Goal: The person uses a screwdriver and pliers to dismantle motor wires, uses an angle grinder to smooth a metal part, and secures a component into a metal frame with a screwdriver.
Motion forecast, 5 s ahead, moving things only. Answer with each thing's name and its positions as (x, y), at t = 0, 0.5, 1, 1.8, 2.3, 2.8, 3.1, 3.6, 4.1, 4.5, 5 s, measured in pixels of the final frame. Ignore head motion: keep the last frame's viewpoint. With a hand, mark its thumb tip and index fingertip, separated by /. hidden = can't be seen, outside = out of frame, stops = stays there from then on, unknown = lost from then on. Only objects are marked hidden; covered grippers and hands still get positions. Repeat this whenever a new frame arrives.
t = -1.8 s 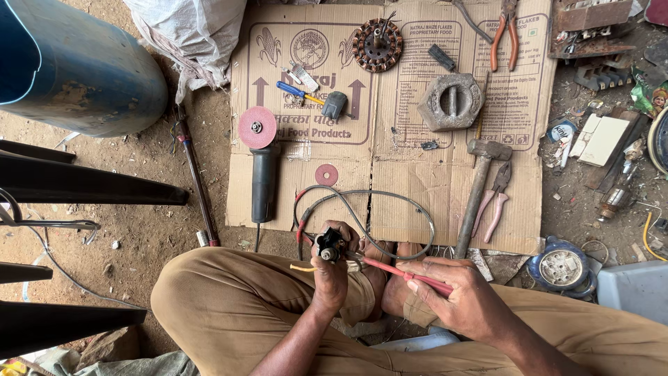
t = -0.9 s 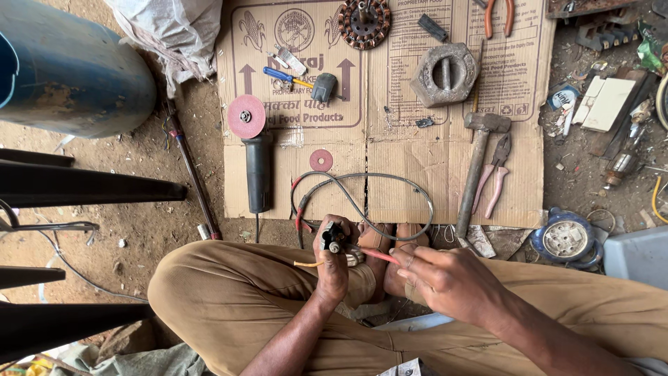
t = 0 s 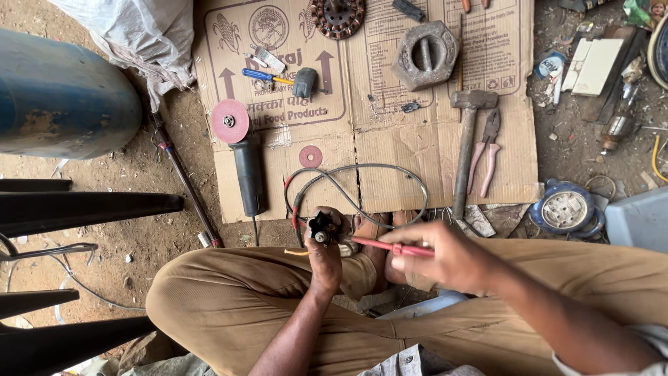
red screwdriver: (388, 247) (390, 246) (390, 247) (380, 239) (383, 245) (379, 240) (387, 240) (386, 238) (386, 236) (389, 233) (385, 238)
black plastic housing: (320, 226) (326, 225) (327, 223) (332, 218) (327, 221) (326, 218) (325, 217) (326, 211) (332, 211) stops
cord stub with yellow wire: (318, 239) (323, 240) (322, 236) (327, 231) (323, 233) (322, 230) (321, 227) (323, 222) (332, 220) (338, 219) (332, 223)
left hand: (307, 240)/(334, 222) (314, 243)/(339, 222) (312, 233)/(336, 216) (315, 233)/(340, 217) (313, 232)/(336, 218) (310, 231)/(314, 203) (309, 222)/(328, 204) (313, 230)/(310, 204) (321, 224)/(329, 204) (331, 223)/(338, 202) (321, 224)/(342, 214)
right hand: (398, 265)/(387, 245) (399, 263)/(389, 247) (397, 270)/(386, 246) (395, 255)/(388, 241) (389, 262)/(393, 264) (388, 253)/(390, 252) (397, 262)/(385, 243) (390, 257)/(384, 236) (392, 252)/(399, 233) (400, 245)/(406, 231) (398, 246)/(400, 241)

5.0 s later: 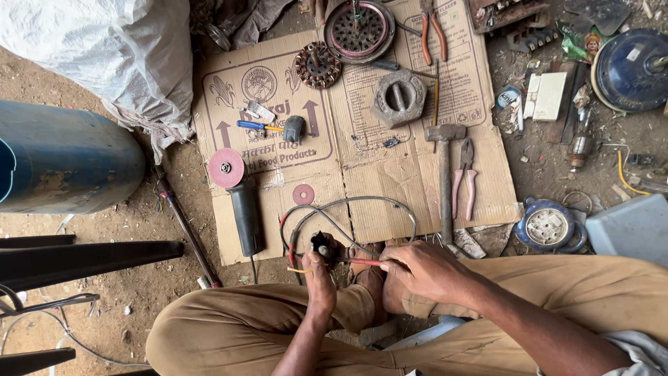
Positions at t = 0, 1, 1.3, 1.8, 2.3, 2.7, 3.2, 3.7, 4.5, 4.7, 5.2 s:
red screwdriver: (372, 262) (385, 232) (402, 217) (404, 218) (400, 232) (405, 212) (392, 249) (374, 253) stops
coiled metal heating element: hidden (358, 254) (369, 259) (373, 256) (375, 260) (372, 255) (333, 237) (327, 249) (331, 257) (332, 257) (338, 259)
black plastic housing: (323, 244) (366, 261) (377, 242) (382, 238) (379, 243) (383, 236) (339, 215) (326, 229) (310, 239) (311, 238) (323, 244)
cord stub with yellow wire: (323, 252) (364, 264) (361, 246) (364, 244) (370, 252) (369, 244) (328, 229) (323, 245) (305, 244) (306, 243) (322, 248)
left hand: (311, 253)/(332, 243) (342, 251)/(371, 238) (368, 257)/(370, 239) (377, 264)/(374, 248) (378, 264)/(376, 261) (374, 260)/(373, 258) (340, 238)/(328, 216) (337, 247)/(320, 209) (318, 232)/(324, 228) (318, 234)/(325, 231) (335, 240)/(339, 237)
right hand: (383, 269)/(385, 265) (372, 252)/(373, 249) (387, 233)/(386, 232) (387, 229)/(388, 225) (388, 239)/(382, 231) (389, 227)/(389, 223) (401, 265)/(396, 242) (393, 267)/(384, 253) (385, 271)/(377, 258) (385, 268)/(377, 261) (383, 267)/(383, 253)

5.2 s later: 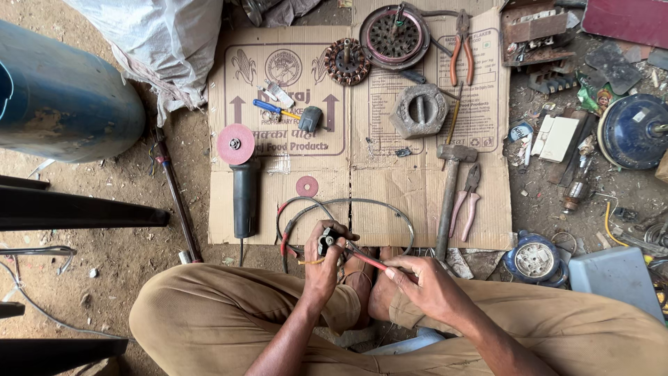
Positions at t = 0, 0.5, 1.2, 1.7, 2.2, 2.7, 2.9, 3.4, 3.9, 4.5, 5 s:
left hand: (340, 239)/(343, 238) (340, 239)/(343, 238) (334, 235)/(344, 236) (332, 236)/(342, 233) (329, 231)/(340, 229) (334, 234)/(342, 232) (344, 241)/(348, 237) stops
right hand: (384, 274)/(384, 261) (388, 276)/(391, 265) (390, 281)/(386, 266) (391, 277)/(386, 264) (393, 273)/(388, 259) (390, 274)/(385, 265) (395, 276)/(387, 270) (389, 283)/(388, 268) (388, 281)/(385, 262) (393, 283)/(390, 274) (390, 276)/(392, 266)

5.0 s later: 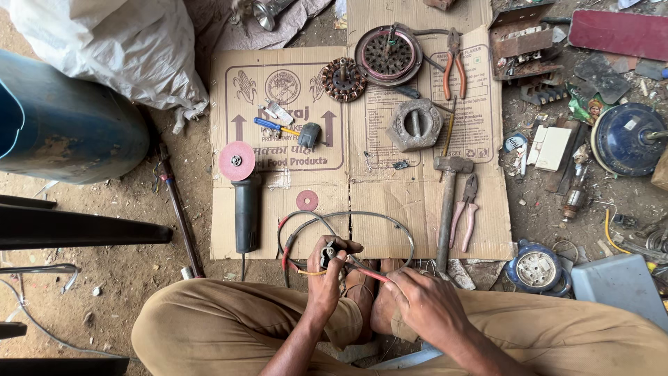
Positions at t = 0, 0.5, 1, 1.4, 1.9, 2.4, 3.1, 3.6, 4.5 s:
red screwdriver: (376, 276) (382, 272) (385, 269) (379, 257) (389, 266) (400, 275) stops
coiled metal heating element: (340, 274) (342, 272) (344, 271) (345, 269) (341, 268) (333, 271) (322, 276) (340, 290) (341, 273)
black plastic housing: (330, 255) (337, 258) (342, 258) (329, 247) (323, 247) (322, 247) (299, 263) (352, 224) (306, 181)
cord stub with yellow wire: (327, 257) (334, 262) (340, 261) (327, 247) (322, 244) (317, 254) (310, 266) (334, 284) (337, 261)
left hand: (342, 251)/(347, 248) (350, 256)/(354, 252) (357, 255)/(359, 251) (338, 248)/(348, 249) (333, 238)/(341, 246) (335, 234)/(341, 239) (275, 268)/(309, 252) (290, 268)/(345, 244) (302, 259)/(335, 234)
right hand: (389, 288)/(391, 277) (396, 280)/(395, 270) (393, 269)/(387, 264) (365, 262)/(368, 257) (416, 222)/(417, 204) (371, 230)/(374, 225) (273, 222)/(274, 219) (351, 221)/(346, 212) (338, 280)/(321, 251)

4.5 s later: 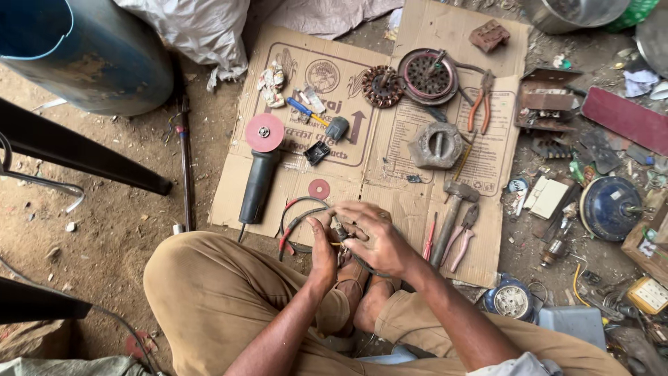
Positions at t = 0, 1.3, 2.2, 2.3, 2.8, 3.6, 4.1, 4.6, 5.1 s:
coiled metal heating element: (340, 242) (360, 249) (362, 252) (361, 251) (352, 254) (333, 251) (337, 249) (328, 245) (343, 234)
cord stub with yellow wire: (339, 230) (389, 223) (387, 224) (392, 224) (399, 228) (401, 244) (400, 246) (396, 248) (384, 252)
pink-handled pliers: (462, 236) (467, 250) (474, 234) (503, 214) (443, 269) (410, 291) (406, 293) (403, 298) (384, 301)
left hand: (309, 219)/(341, 207) (382, 250)/(379, 248) (382, 253)/(382, 250) (381, 252)/(381, 241) (385, 258)/(385, 239) (386, 269)/(378, 232) (383, 274)/(374, 261) (386, 283)/(370, 270) (364, 254)/(367, 268)
right hand: (348, 242)/(339, 212) (454, 211)/(451, 209) (469, 235)/(471, 235) (480, 231)/(488, 219) (435, 314)/(425, 283) (411, 323)/(403, 322) (410, 332)/(390, 310) (402, 330)/(399, 315) (379, 326)/(381, 330)

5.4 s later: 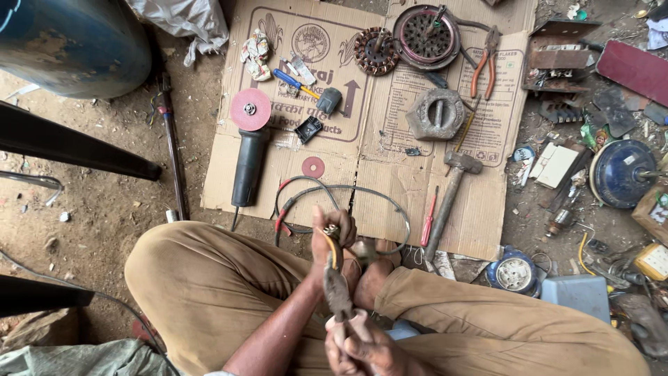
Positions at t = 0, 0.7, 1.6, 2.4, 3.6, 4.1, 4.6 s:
coiled metal heating element: (340, 236) (276, 214) (220, 166) (381, 186) (370, 161) stops
pink-handled pliers: (341, 308) (406, 268) (428, 200) (426, 225) stops
angle grinder with pink disc: (249, 147) (249, 147) (249, 147) (249, 147) (249, 147) (254, 145) (530, 177)
rusty hammer: (449, 198) (449, 198) (449, 198) (449, 198) (469, 183) (473, 177) hidden
left hand: (314, 208)/(345, 231) (294, 188)/(305, 177) (140, 84)/(189, 85) (322, 162)/(304, 123) (335, 148)/(323, 124) (277, 159)/(246, 160) (477, 212)/(464, 169)
right hand: (351, 346)/(331, 333) (400, 301)/(368, 278) (421, 209)/(430, 195) (435, 200)/(441, 181) (461, 196)/(482, 192) (462, 182)/(467, 174) (478, 226)/(470, 184)

